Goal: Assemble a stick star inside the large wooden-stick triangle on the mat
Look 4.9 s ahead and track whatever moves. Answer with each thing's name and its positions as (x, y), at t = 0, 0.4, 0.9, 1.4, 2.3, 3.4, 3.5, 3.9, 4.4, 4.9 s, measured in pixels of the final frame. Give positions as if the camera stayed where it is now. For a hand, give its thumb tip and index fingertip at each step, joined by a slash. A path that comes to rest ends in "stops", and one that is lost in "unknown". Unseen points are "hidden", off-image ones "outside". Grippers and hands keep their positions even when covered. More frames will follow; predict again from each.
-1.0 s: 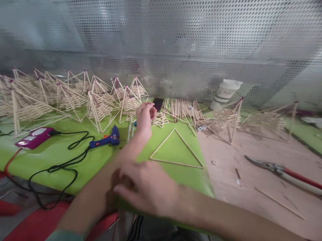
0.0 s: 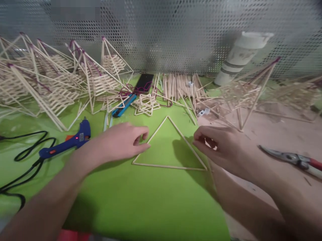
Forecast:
small six-pointed stick star: (145, 102) (145, 102) (145, 102) (145, 102) (145, 102) (145, 102) (145, 102) (143, 103) (129, 90) (121, 95)
left hand: (146, 144)/(139, 146) (159, 165)/(155, 139) (153, 169)/(156, 131) (154, 170)/(157, 133) (158, 147)/(151, 140) (145, 112)/(143, 105) (145, 113)/(144, 104) (142, 107)/(138, 105) (123, 83)/(132, 94) (122, 92)/(120, 98)
right hand: (196, 142)/(199, 145) (200, 137)/(197, 143) (194, 139)/(191, 145) (192, 141)/(189, 146) (190, 144)/(191, 147) unknown

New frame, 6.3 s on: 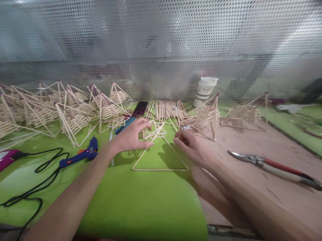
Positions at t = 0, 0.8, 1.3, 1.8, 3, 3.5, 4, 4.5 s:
large six-pointed stick star: (154, 133) (167, 142) (168, 141) (169, 138) (165, 139) (167, 138) stops
medium six-pointed stick star: (154, 131) (169, 140) (171, 139) (170, 137) (167, 138) (169, 137) stops
left hand: (153, 144)/(151, 132) (168, 166)/(168, 127) (164, 149)/(165, 127) (169, 157)/(163, 122) (166, 135)/(163, 130) (167, 136)/(166, 124) stops
right hand: (174, 138)/(175, 142) (178, 134)/(177, 131) (179, 134)/(177, 131) (181, 133)/(180, 129) (177, 136)/(178, 133) (179, 135)/(176, 129) (179, 136)/(177, 129) (180, 135)/(180, 131)

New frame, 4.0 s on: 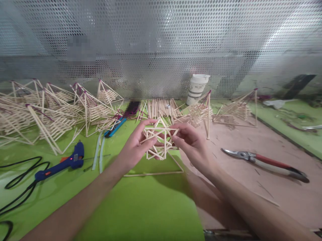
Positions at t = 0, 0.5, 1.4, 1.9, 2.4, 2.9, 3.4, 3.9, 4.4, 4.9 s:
large six-pointed stick star: (159, 139) (159, 139) (158, 139) (159, 139) (159, 139) (158, 140) (158, 142) (153, 137) (154, 150) (144, 136)
medium six-pointed stick star: (161, 138) (162, 138) (161, 138) (162, 138) (162, 138) (162, 139) (161, 139) (175, 132) (173, 140) (185, 130)
left hand: (159, 138)/(158, 123) (159, 138)/(159, 123) (157, 137)/(159, 123) (157, 137)/(157, 122) (157, 136)/(150, 115) (156, 135)/(156, 123) (163, 140)/(165, 136) (150, 132)/(153, 127) (153, 144)/(154, 135) (139, 131)/(141, 127)
right hand: (172, 137)/(169, 130) (172, 136)/(173, 132) (172, 137)/(174, 133) (172, 138)/(173, 132) (172, 137)/(173, 132) (172, 134)/(173, 133) (165, 144)/(167, 149) (180, 130)/(174, 131) (174, 136)/(178, 141) (189, 127)/(187, 131)

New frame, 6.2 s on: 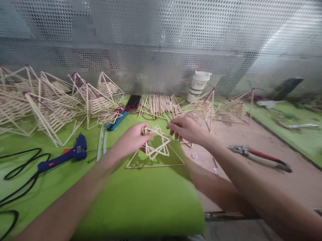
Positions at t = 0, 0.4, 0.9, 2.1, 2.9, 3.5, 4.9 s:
large six-pointed stick star: (155, 143) (156, 150) stops
left hand: (155, 135)/(152, 135) (151, 140)/(146, 147) (149, 139)/(148, 146) (139, 139)/(135, 148) (149, 122)/(152, 129) (130, 120)/(135, 119) (147, 159)/(153, 136)
right hand: (168, 125)/(169, 133) (175, 129)/(175, 134) (172, 134)/(170, 137) (169, 140)/(164, 141) (168, 134)/(164, 136) (158, 153)/(157, 140) (162, 154)/(159, 142)

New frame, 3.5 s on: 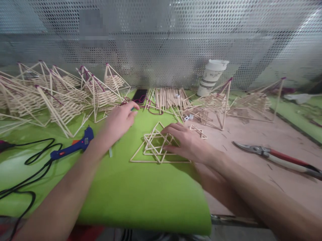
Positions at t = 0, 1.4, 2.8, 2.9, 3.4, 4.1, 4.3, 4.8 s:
left hand: (135, 113)/(139, 113) (152, 154)/(158, 131) (153, 151)/(160, 132) (153, 151)/(160, 132) (154, 151)/(160, 132) stops
right hand: (163, 148)/(162, 135) (167, 150)/(164, 138) (170, 143)/(166, 140) (170, 142)/(166, 140) (170, 142)/(166, 140) (170, 142)/(167, 140) (170, 142)/(166, 140) (172, 140)/(168, 137)

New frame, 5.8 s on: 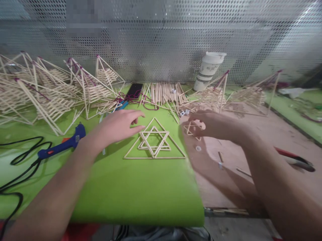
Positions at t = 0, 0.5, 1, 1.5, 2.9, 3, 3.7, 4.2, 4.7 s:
medium six-pointed stick star: (194, 129) (196, 131) (168, 137) (160, 139) (154, 139) stops
left hand: (144, 126)/(143, 119) (145, 125)/(143, 117) (160, 132)/(160, 129) (155, 134)/(153, 138) (149, 131)/(144, 134) (148, 130)/(144, 134) (146, 139)/(136, 147) (143, 133)/(136, 138) (150, 156)/(159, 126)
right hand: (194, 129)/(188, 125) (194, 123)/(191, 119) (165, 126)/(165, 121) (161, 128)/(160, 123) (164, 132)/(164, 134) (164, 133)/(166, 135) (162, 138)/(166, 140) (165, 138)/(167, 141) (172, 142)/(173, 143)

